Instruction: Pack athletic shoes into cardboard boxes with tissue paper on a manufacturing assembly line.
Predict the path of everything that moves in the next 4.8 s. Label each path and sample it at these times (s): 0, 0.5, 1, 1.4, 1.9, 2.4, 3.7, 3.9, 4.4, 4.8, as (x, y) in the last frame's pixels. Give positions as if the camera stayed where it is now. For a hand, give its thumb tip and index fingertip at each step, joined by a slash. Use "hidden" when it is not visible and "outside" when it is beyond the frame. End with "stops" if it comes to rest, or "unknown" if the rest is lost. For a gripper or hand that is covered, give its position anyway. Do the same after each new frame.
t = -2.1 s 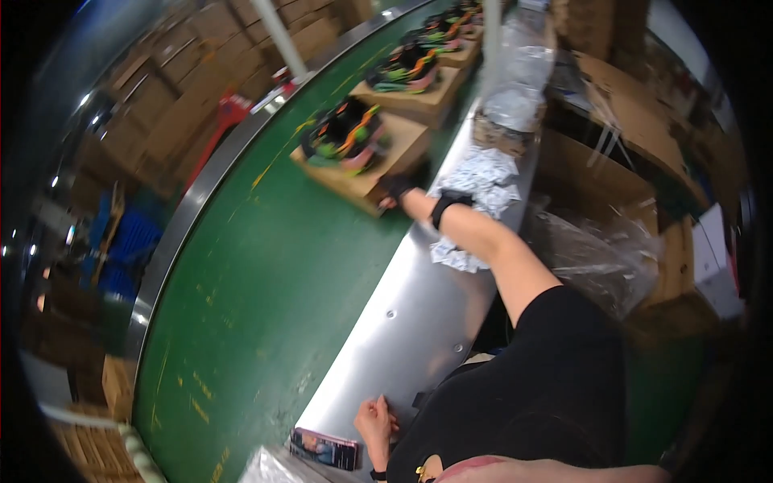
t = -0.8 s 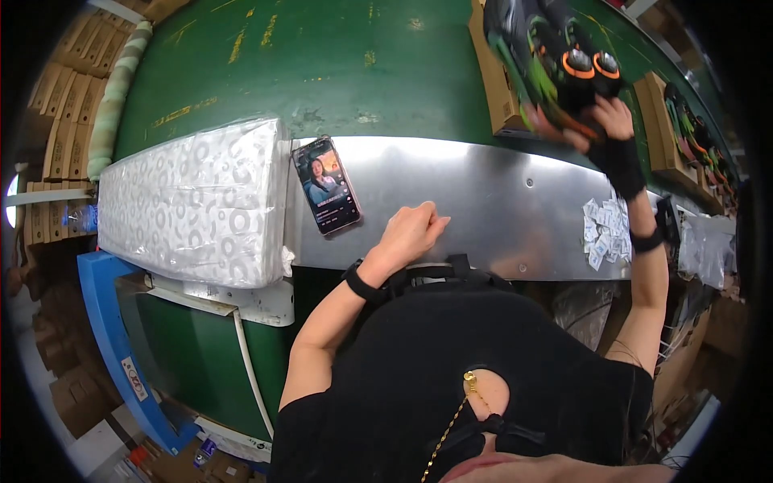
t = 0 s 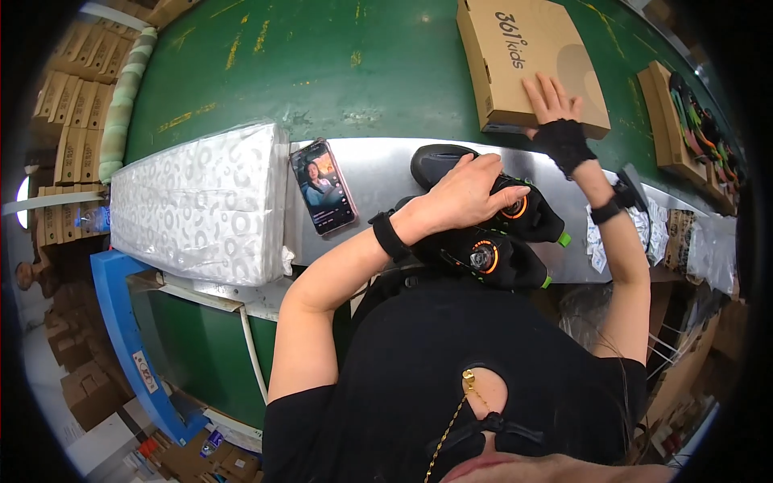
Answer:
cardboard shoe box: (531, 66) (561, 59) (494, 62) (549, 67) (520, 91) stops
patterned tissue paper sheet: hidden hidden hidden hidden (190, 222) (194, 207) (264, 38) outside (569, 49) (561, 53)
small white desiccant packet: hidden hidden hidden hidden (593, 212) (617, 179) (468, 45) (468, 45) (468, 45) hidden
left hand: (519, 198)/(499, 177) (535, 113)/(503, 50) (524, 129)/(490, 67) (482, 93)/(447, 50) (433, 117)/(416, 92) (222, 222)/(210, 216) outside (468, 35)/outside (366, 15)/(349, 50) (383, 13)/(377, 35)
right hand: (530, 124)/(531, 84) (587, 121)/(605, 107) (538, 140)/(548, 95) (677, 127)/(669, 116) (592, 217)/(604, 206) (619, 180)/(617, 175) outside (639, 61)/(644, 58) (689, 149)/(690, 153) (681, 164)/(680, 159)

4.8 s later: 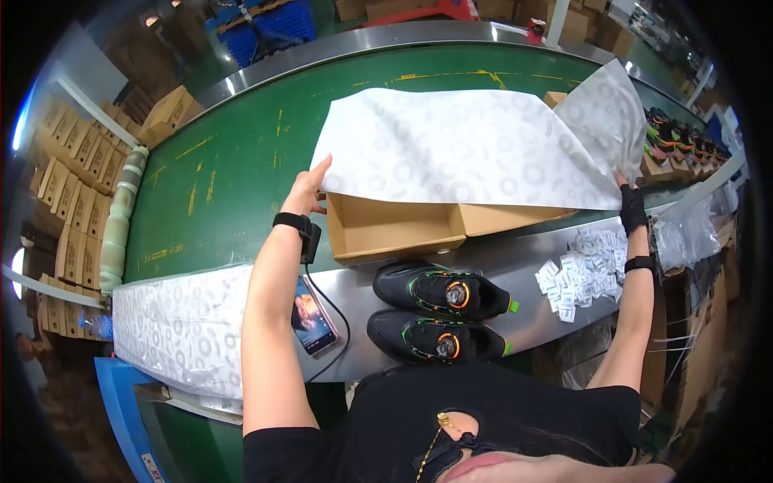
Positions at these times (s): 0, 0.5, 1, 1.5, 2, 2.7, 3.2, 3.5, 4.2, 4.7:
cardboard shoe box: (435, 226) (435, 226) (435, 226) (435, 226) (435, 226) (435, 226) (435, 226) (385, 184) (359, 189) (336, 221)
black and green athletic shoe: (435, 339) (430, 327) (404, 248) (380, 199) hidden hidden hidden hidden hidden hidden
black and green athletic shoe: (442, 291) (442, 291) (442, 291) (442, 291) (430, 269) (419, 270) (358, 159) (375, 170) hidden hidden
patterned tissue paper sheet: (477, 145) (457, 141) (464, 147) (463, 132) (436, 158) (424, 166) (424, 166) (424, 166) hidden hidden
left hand: (332, 154)/(332, 170) (325, 199)/(329, 198) (315, 216)/(324, 208) (358, 158)/(364, 150) (384, 220)/(376, 194) (401, 301)/(393, 249) (352, 152)/(359, 160) (355, 166)/(359, 184) (352, 189)/(359, 197) (308, 211)/(332, 206)
right hand: (619, 177)/(619, 172) (501, 324)/(504, 311) (469, 282)/(485, 274) (373, 205)/(377, 203) (480, 284)/(480, 256) (449, 272)/(444, 227) (448, 239)/(441, 237) (459, 185)/(465, 175) (450, 196)/(423, 182) (500, 189)/(491, 158)

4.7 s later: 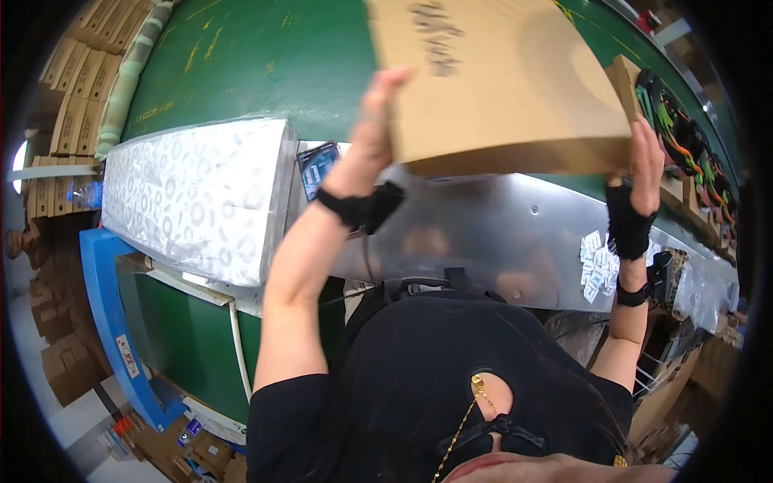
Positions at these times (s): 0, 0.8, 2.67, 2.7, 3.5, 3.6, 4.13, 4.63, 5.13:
cardboard shoe box: (501, 85) (169, 341) hidden hidden hidden hidden hidden hidden hidden
cardboard shoe box: (628, 97) (625, 124) (587, 108) (587, 108) (561, 106) (563, 105) (567, 108) (555, 113) (555, 113)
black and green athletic shoe: (661, 127) (661, 127) (523, 182) (525, 201) (502, 269) stops
black and green athletic shoe: (682, 130) (682, 130) (577, 145) (571, 157) (535, 229) stops
small white desiccant packet: hidden hidden hidden hidden hidden hidden hidden (588, 246) (566, 207)
left hand: (393, 66)/(421, 73) (347, 247)/(353, 233) (409, 258)/(406, 263) (418, 254)/(414, 259) (542, 166)/(497, 105) (540, 147)/(492, 95) (512, 171)/(493, 141) (479, 168)/(468, 140) (244, 212)/(216, 199)
right hand: (621, 154)/(634, 123) (641, 171)/(636, 170) (573, 193)/(575, 173) (579, 212)/(579, 189) (547, 163)/(562, 133) (554, 159)/(577, 129) (612, 153)/(628, 139) (582, 250)/(592, 240) (625, 211)/(627, 204)

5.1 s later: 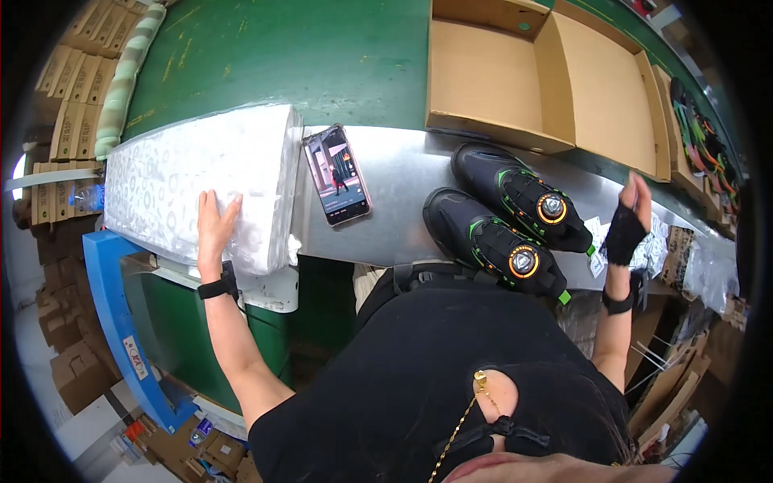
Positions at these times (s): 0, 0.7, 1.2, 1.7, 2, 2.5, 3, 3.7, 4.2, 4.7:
cardboard shoe box: (543, 82) (541, 84) (564, 135) (564, 135) (564, 135) (564, 135) (564, 135) (564, 135) (486, 66) (491, 73)
black and green athletic shoe: (495, 245) (495, 245) (495, 245) (495, 245) (495, 245) (492, 248) (532, 134) (431, 92) hidden hidden
patterned tissue paper sheet: (199, 184) (192, 187) (370, 42) (519, 47) (537, 85) (540, 95) (505, 61) (518, 50) (494, 63) (496, 65)
small white desiccant packet: (567, 183) (496, 99) (496, 99) (496, 99) hidden hidden hidden hidden hidden hidden
left hand: (238, 200)/(211, 190) (127, 209)/(128, 209) outside (414, 58)/(395, 21) (380, 43)/(365, 54) (384, 62)/(392, 71) (325, 44)/(322, 50) outside (442, 113)/(436, 73) (512, 216)/(526, 154)
right hand: (629, 184)/(630, 176) (505, 136)/(488, 115) (387, 33)/outside (666, 108)/(669, 96) (691, 168)/(689, 163) (552, 290)/(555, 279) (582, 226)/(579, 203) (437, 97)/(435, 86) (552, 151)/(559, 124) (567, 165)/(555, 134)

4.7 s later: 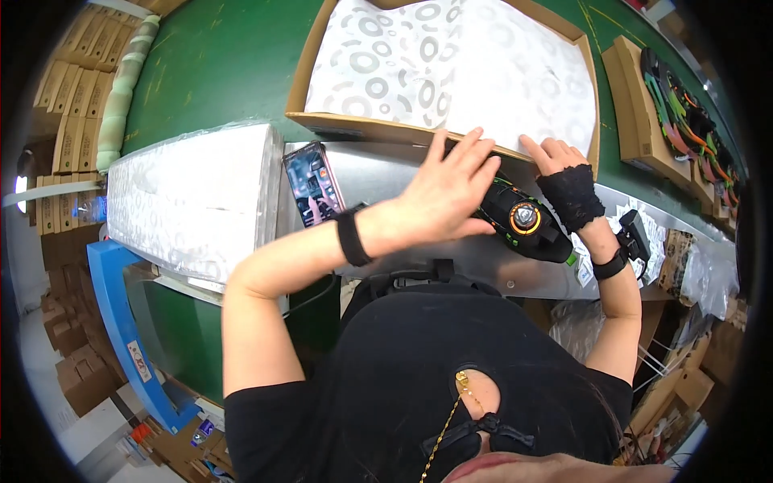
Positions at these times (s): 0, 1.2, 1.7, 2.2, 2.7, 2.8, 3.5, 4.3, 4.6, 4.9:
cardboard shoe box: (449, 78) (479, 54) (432, 38) (434, 51) (309, 86) (232, 103) (153, 331) (153, 331) hidden hidden
cardboard shoe box: (634, 115) (634, 115) (634, 115) (634, 115) (608, 89) (611, 94) (576, 89) (494, 84) stops
black and green athletic shoe: (517, 217) (403, 32) hidden hidden hidden hidden hidden hidden hidden hidden
black and green athletic shoe: (664, 106) (664, 106) (664, 106) (664, 106) (664, 106) (664, 106) (664, 106) (518, 45) (518, 55) (490, 205)
black and green athletic shoe: (686, 112) (686, 112) (686, 112) (686, 112) (686, 112) (686, 112) (686, 112) (554, 22) (569, 34) (526, 133)
left hand: (481, 221)/(491, 158) (399, 19)/(412, 33) (327, 27)/(341, 36) (372, 55)/(395, 60) (219, 137)/(225, 127) (190, 177)/(180, 166) (369, 258)/(372, 244) (393, 239)/(390, 243) (394, 242)/(392, 246) (400, 246)/(398, 222)
right hand: (543, 165)/(527, 134) (507, 158)/(505, 136) (516, 98)/(521, 57) (529, 107)/(495, 72) (611, 143)/(623, 130) (620, 145)/(626, 137) (597, 129)/(592, 136) (561, 39)/(586, 53) (570, 62)/(582, 68) (579, 219)/(577, 200)

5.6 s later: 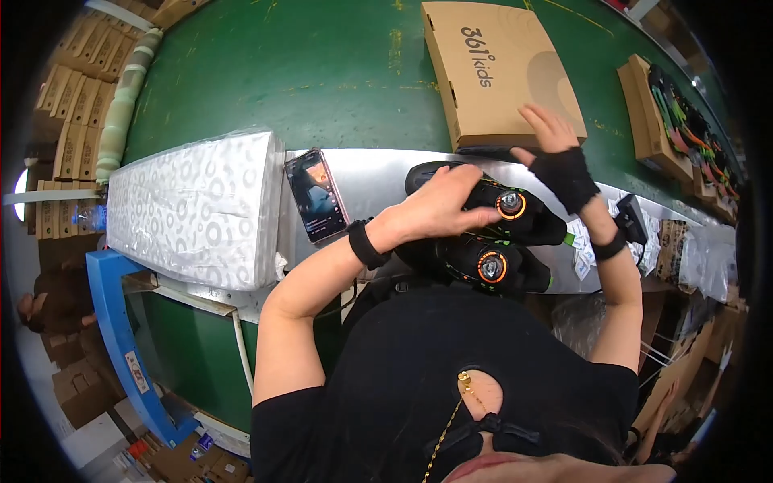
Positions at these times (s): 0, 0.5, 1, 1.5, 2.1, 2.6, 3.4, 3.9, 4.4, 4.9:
cardboard shoe box: (498, 75) (535, 72) (521, 86) (516, 82) (516, 84) (493, 138) stops
black and green athletic shoe: (477, 262) (477, 262) (477, 262) (477, 262) (477, 262) (477, 262) (477, 262) (477, 262) (425, 159) (443, 59)
patterned tissue paper sheet: hidden hidden (193, 216) (192, 212) (196, 215) (287, 101) (554, 80) (558, 87) (543, 77) (577, 43)
small white desiccant packet: hidden hidden hidden (574, 146) (454, 107) hidden hidden hidden hidden hidden
left hand: (493, 220)/(483, 183) (451, 107)/(415, 91) (431, 132)/(414, 108) (222, 209)/(209, 202) (174, 228)/(174, 227) (209, 53)/(219, 25) (370, 65)/(334, 58) (383, 79)/(391, 85) (348, 71)/(348, 63) (431, 28)/(431, 29)
right hand: (519, 149)/(525, 114) (609, 122)/(619, 112) (562, 233)/(567, 217) (580, 139)/(591, 113) (482, 150)/(460, 132) (395, 147)/(381, 41) (718, 187)/(715, 185) (565, 265)/(572, 256) (531, 227)/(542, 211) (430, 80)/(437, 79)

